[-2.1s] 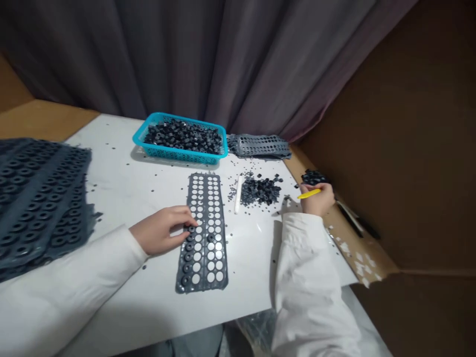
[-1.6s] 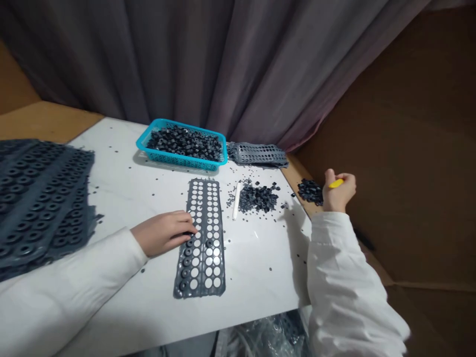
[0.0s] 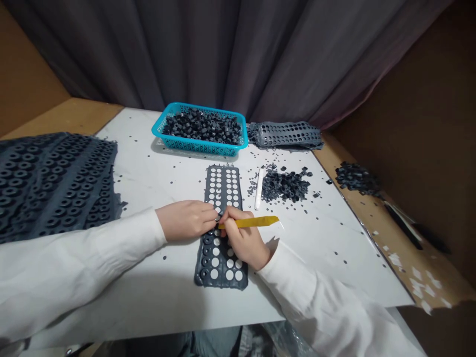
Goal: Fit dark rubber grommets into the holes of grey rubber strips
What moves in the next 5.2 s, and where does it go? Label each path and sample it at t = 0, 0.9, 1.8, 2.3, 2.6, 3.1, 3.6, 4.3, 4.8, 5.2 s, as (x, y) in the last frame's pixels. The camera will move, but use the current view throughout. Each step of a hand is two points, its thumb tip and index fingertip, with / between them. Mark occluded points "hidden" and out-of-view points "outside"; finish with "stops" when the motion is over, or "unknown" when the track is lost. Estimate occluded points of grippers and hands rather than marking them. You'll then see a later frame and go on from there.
yellow craft knife: (248, 222) (245, 221) (261, 232) (259, 239) (258, 240) (259, 245) (270, 237) (255, 226) (251, 229) (252, 232)
left hand: (213, 222)/(208, 227) (207, 203)/(207, 208) (205, 237)/(212, 223) (206, 239)/(207, 219) (207, 241)/(207, 221) (207, 241)/(207, 222) (208, 244)/(211, 225) (192, 214)/(196, 211) (205, 234)/(218, 234) (212, 225)/(211, 235)
right hand: (227, 218)/(224, 228) (227, 218)/(224, 228) (219, 235)/(222, 232) (216, 243)/(219, 242) (215, 242)/(219, 240) (214, 242)/(217, 243) (226, 218)/(229, 217) (221, 227)/(228, 229) (226, 229)/(234, 234) (228, 230)/(234, 236)

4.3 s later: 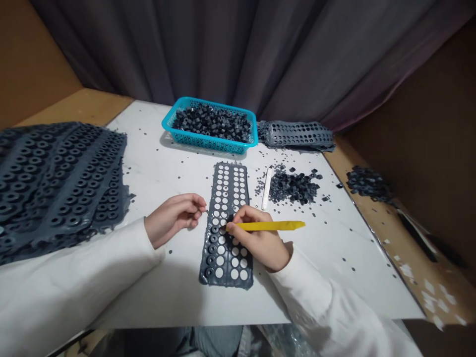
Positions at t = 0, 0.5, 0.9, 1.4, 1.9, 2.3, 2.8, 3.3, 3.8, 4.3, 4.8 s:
yellow craft knife: (264, 226) (260, 229) (260, 232) (267, 234) (270, 229) (400, 172) (273, 223) (266, 250) (263, 249) (272, 247) (269, 247)
handful of dark rubber grommets: hidden hidden hidden hidden hidden hidden hidden hidden hidden (202, 219) (192, 229)
left hand: (200, 211)/(204, 207) (212, 231)/(224, 232) (219, 223)/(217, 232) (214, 227)/(211, 223) (234, 215)/(233, 218) (208, 224)/(207, 222) (209, 238)/(218, 236) (213, 242)/(221, 242) (217, 239)/(214, 249) (206, 215)/(205, 221) (199, 220)/(198, 227)
right hand: (228, 226)/(236, 228) (233, 227)/(241, 234) (235, 229)/(242, 235) (233, 230)/(243, 237) (242, 216)/(263, 224) (381, 167)/(410, 170) (249, 212)/(238, 219) (235, 246)/(236, 249) (235, 244)/(239, 253) (237, 245)/(240, 244) (233, 248)/(238, 243)

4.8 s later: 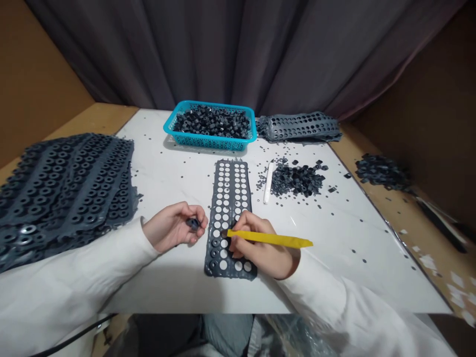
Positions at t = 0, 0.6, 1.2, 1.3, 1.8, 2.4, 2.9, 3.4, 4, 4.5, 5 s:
yellow craft knife: (269, 238) (266, 249) (271, 246) (271, 245) (266, 252) (265, 256) (267, 251) (269, 252) (267, 253) (259, 251) (254, 247)
handful of dark rubber grommets: (193, 223) (189, 224) (184, 224) (192, 243) hidden hidden (181, 234) (188, 226) hidden hidden hidden
left hand: (200, 214)/(200, 221) (216, 243)/(219, 247) (203, 227)/(203, 227) (207, 249)/(210, 245) (215, 254)/(212, 257) (211, 236)/(213, 242) (203, 242)/(202, 242) (202, 229)/(201, 233) (203, 249)/(205, 258) (198, 106)/(200, 105) (195, 97)/(193, 94)
right hand: (233, 240)/(238, 235) (234, 253)/(239, 252) (235, 253)/(241, 250) (235, 255)/(241, 253) (235, 261)/(239, 260) (231, 264)/(240, 262) (232, 259)/(237, 257) (234, 257)/(238, 255) (234, 262)/(239, 262) (235, 262)/(236, 258) (235, 255)/(232, 251)

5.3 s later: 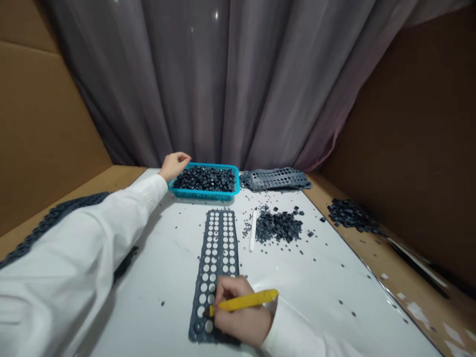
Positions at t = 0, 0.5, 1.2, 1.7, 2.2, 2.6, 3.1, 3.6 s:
yellow craft knife: (243, 301) (247, 308) (250, 307) (248, 311) (248, 314) (248, 311) (255, 321) outside
dark rubber grommet: hidden (200, 323) (199, 326) (199, 313) (199, 301) (199, 291) (199, 281) hidden
left hand: (191, 163)/(191, 163) (197, 333)/(205, 322) (199, 329)/(205, 330) (192, 329)/(197, 340) (202, 307)/(202, 317) (200, 290)/(199, 295) (197, 277)/(202, 278) (191, 185)/(190, 186)
right hand: (222, 316)/(223, 311) (220, 322)/(225, 324) (220, 322)/(224, 322) (219, 322)/(225, 327) (219, 323)/(226, 325) (219, 321)/(224, 321) (228, 278)/(223, 281) (203, 335)/(213, 345)

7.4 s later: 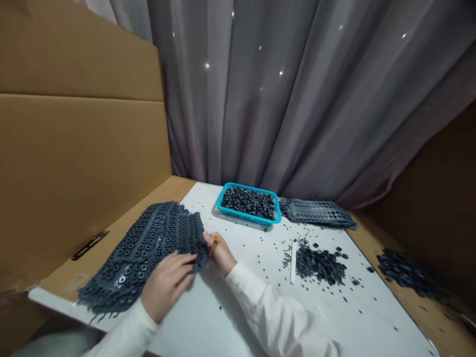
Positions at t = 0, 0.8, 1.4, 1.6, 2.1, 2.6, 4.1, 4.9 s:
yellow craft knife: (216, 241) (242, 241) (304, 296) (309, 323) (303, 333) (303, 331) (300, 324) (302, 322)
grey rubber strip full of grommets: (193, 239) (241, 288) (246, 277) stops
left hand: (189, 272)/(194, 269) outside (243, 341)/(253, 341) (256, 329)/(260, 322) (260, 325)/(262, 322) (265, 325)/(261, 330) (261, 307)/(259, 313) (265, 320)/(259, 320)
right hand: (207, 236)/(216, 241) (238, 236)/(248, 233) (283, 279)/(271, 272) (281, 318)/(280, 315) (278, 330)/(282, 333) (277, 326)/(283, 335) (275, 319)/(280, 326) (274, 318)/(279, 324)

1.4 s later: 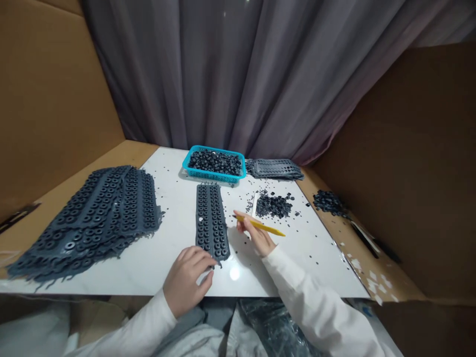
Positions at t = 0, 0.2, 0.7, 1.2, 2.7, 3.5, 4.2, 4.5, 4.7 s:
yellow craft knife: (259, 225) (261, 243) (257, 251) (256, 249) (255, 246) (256, 244) (256, 238) stops
left hand: (209, 267)/(217, 264) (220, 257)/(224, 252) (224, 254)/(226, 252) (228, 254)/(225, 258) (225, 242)/(224, 247) (228, 250)/(224, 252) (221, 226)/(222, 225) (221, 227)/(225, 225) (219, 220)/(221, 226)
right hand: (243, 217)/(234, 215) (241, 245)/(240, 244) (238, 253)/(241, 254) (238, 252)/(241, 255) (236, 248)/(240, 251) (236, 247)/(239, 250) (238, 240)/(241, 241) stops

